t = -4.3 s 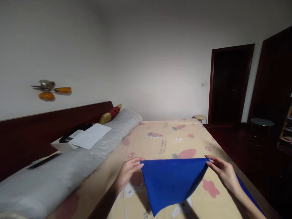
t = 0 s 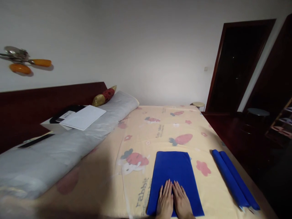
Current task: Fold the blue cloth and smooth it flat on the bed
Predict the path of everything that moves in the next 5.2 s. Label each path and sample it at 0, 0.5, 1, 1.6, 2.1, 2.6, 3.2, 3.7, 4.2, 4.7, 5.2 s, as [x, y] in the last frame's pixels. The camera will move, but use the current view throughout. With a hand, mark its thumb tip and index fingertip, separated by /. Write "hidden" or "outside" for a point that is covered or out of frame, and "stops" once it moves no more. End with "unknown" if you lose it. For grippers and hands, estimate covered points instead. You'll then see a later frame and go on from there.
blue cloth: [174, 179] [174, 180] [174, 179] [174, 178] [174, 179] [175, 180] [175, 181] [173, 179] [173, 173] [173, 172] [172, 168]
left hand: [172, 194]/[173, 182] [162, 197]/[160, 185] [172, 196]/[174, 184] [159, 195]/[162, 184] [166, 201]/[172, 189] [157, 205]/[162, 190] [162, 198]/[168, 182] [155, 191]/[158, 180] [171, 183]/[173, 173] [166, 178]/[167, 168] [159, 170]/[158, 161]
right hand: [174, 195]/[172, 183] [184, 199]/[191, 186] [173, 196]/[172, 184] [185, 196]/[184, 185] [174, 202]/[170, 191] [189, 204]/[186, 190] [182, 198]/[178, 185] [187, 194]/[188, 182] [172, 185]/[169, 176] [179, 179]/[180, 170] [183, 172]/[187, 165]

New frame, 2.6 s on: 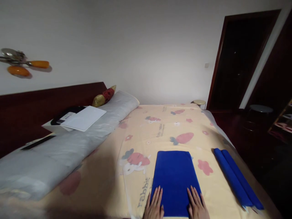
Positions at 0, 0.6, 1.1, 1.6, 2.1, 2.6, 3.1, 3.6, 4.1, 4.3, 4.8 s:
blue cloth: [176, 180] [176, 180] [175, 178] [174, 173] [174, 171] [173, 168] [173, 162] stops
left hand: [159, 205]/[163, 191] [164, 198]/[169, 182] [156, 191]/[159, 180] [172, 183]/[174, 173] [167, 178]/[168, 167] [160, 170]/[159, 161] [166, 157]/[166, 150] [163, 155]/[162, 148] [164, 156]/[162, 150] [163, 156]/[160, 150] [172, 161]/[173, 153]
right hand: [190, 204]/[188, 189] [183, 197]/[179, 184] [189, 194]/[190, 181] [173, 185]/[171, 176] [180, 179]/[181, 169] [184, 172]/[188, 164] [176, 161]/[176, 153] [180, 158]/[183, 151] [181, 159]/[184, 152] [183, 159]/[187, 152] [174, 163]/[173, 155]

